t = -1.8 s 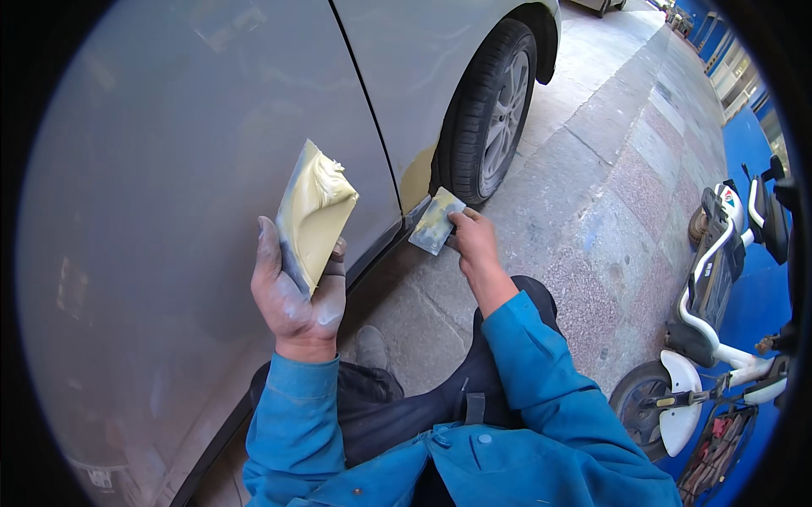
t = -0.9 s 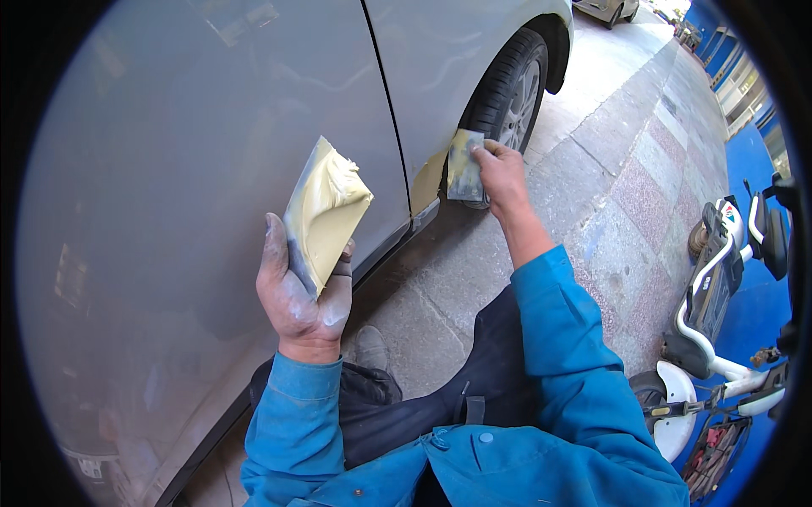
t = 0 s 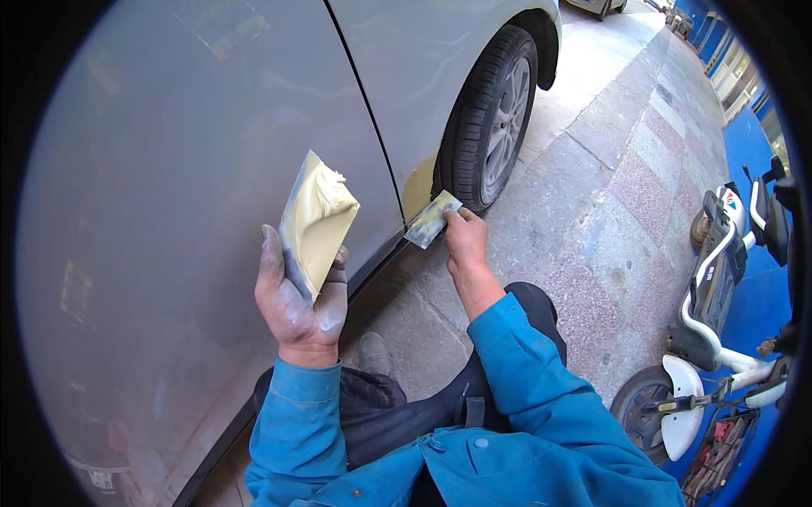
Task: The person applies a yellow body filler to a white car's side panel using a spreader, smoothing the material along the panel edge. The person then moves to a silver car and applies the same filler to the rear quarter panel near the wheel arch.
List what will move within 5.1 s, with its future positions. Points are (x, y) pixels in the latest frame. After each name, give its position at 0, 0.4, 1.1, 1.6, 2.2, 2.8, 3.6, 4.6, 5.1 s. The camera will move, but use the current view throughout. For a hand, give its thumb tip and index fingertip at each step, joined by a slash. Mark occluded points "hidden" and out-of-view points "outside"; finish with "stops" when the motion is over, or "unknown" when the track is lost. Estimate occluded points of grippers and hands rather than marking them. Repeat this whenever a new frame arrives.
small metal filler spreader: (433, 219) (424, 220) (435, 158) (441, 203) (409, 191) (439, 187) (452, 215) (459, 191) (442, 192)
right hand: (445, 209)/(439, 206) (436, 206)/(430, 208) (449, 142)/(444, 144) (457, 195)/(453, 188) (411, 215)/(411, 189) (443, 198)/(448, 179) (460, 201)/(459, 196) (469, 178)/(470, 172) (443, 197)/(440, 185)

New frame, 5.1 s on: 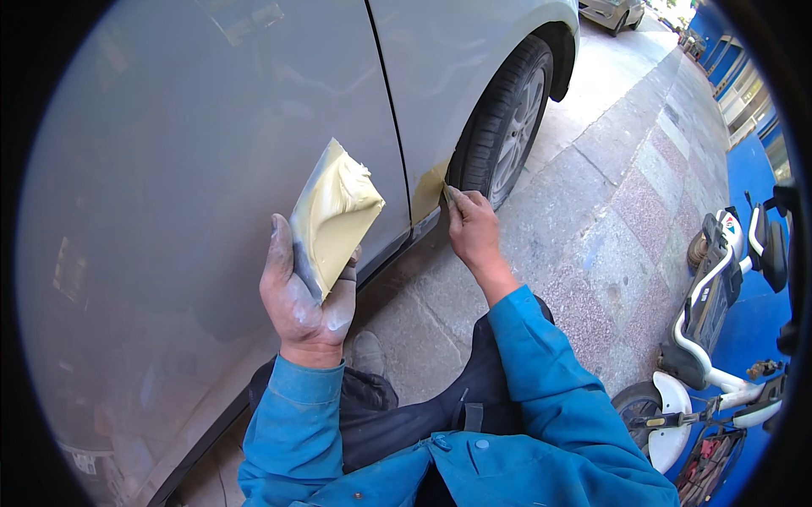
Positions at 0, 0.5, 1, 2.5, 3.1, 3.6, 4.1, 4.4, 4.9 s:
small metal filler spreader: (452, 196) (461, 221) (432, 217) (434, 223) (435, 194) (460, 165) (452, 180) (444, 192) (440, 208)
right hand: (453, 201)/(450, 189) (472, 213)/(468, 205) (445, 207)/(443, 201) (448, 209)/(441, 209) (443, 177)/(439, 180) (481, 161)/(474, 156) (461, 205)/(451, 182) (448, 217)/(430, 193) (446, 236)/(424, 217)

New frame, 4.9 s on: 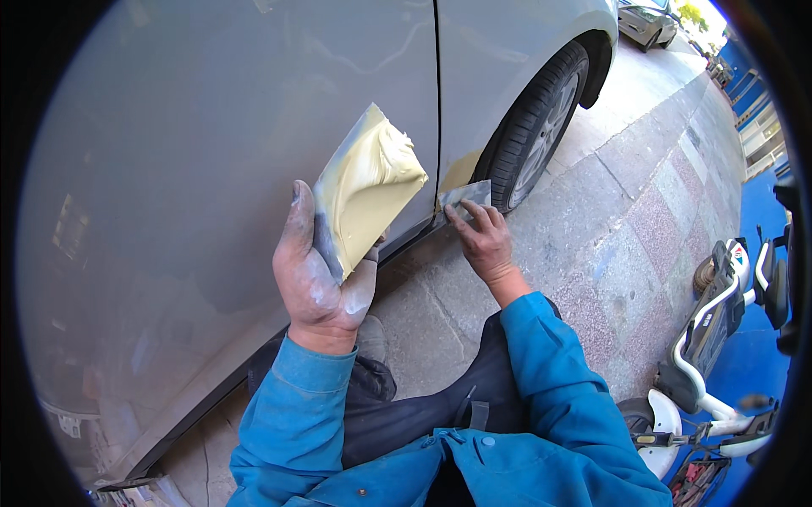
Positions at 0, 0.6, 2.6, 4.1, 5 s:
metal plate loaded with yellow filler: (367, 189) (374, 184) (523, 275) hidden hidden
small metal filler spreader: (466, 198) (481, 216) (590, 288) hidden hidden
left hand: (287, 187)/(335, 170) (293, 180)/(340, 163) (491, 237)/(512, 263) unknown
right hand: (468, 227)/(449, 206) (489, 241)/(478, 221) (613, 304)/(604, 283) unknown

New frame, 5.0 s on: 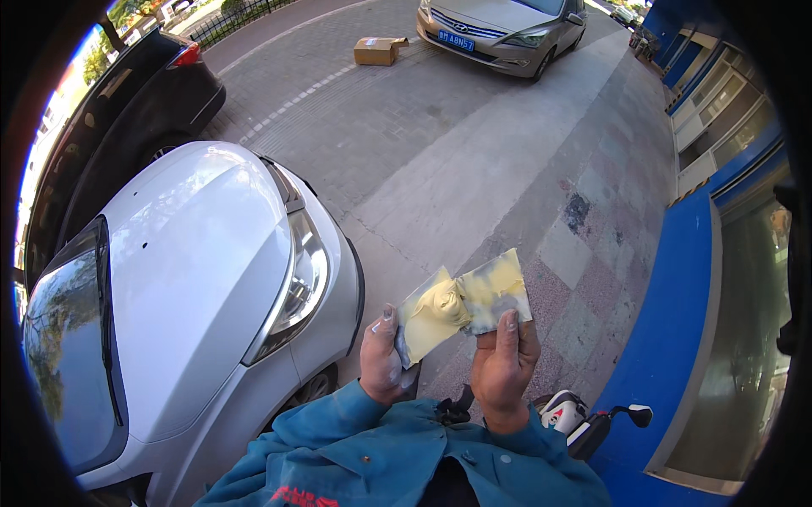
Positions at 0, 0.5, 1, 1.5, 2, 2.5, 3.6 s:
metal plate loaded with yellow filler: (430, 317) (441, 131) (401, 71) (337, 60) (257, 83) (224, 98) (157, 131)
small metal filler spreader: (495, 293) (492, 110) (433, 66) (351, 45) (300, 63) (279, 72) (185, 118)
left hand: (383, 305)/(420, 304) (404, 127)/(428, 131) (373, 75)/(389, 73) (320, 65)/(334, 66) (248, 85)/(251, 88) (214, 103)/(216, 102) (154, 132)/(154, 134)
right hand: (505, 317)/(500, 287) (500, 119)/(493, 109) (442, 70)/(433, 61) (358, 54)/(345, 45) (306, 61)/(300, 60) (279, 66)/(276, 70) (183, 115)/(183, 118)

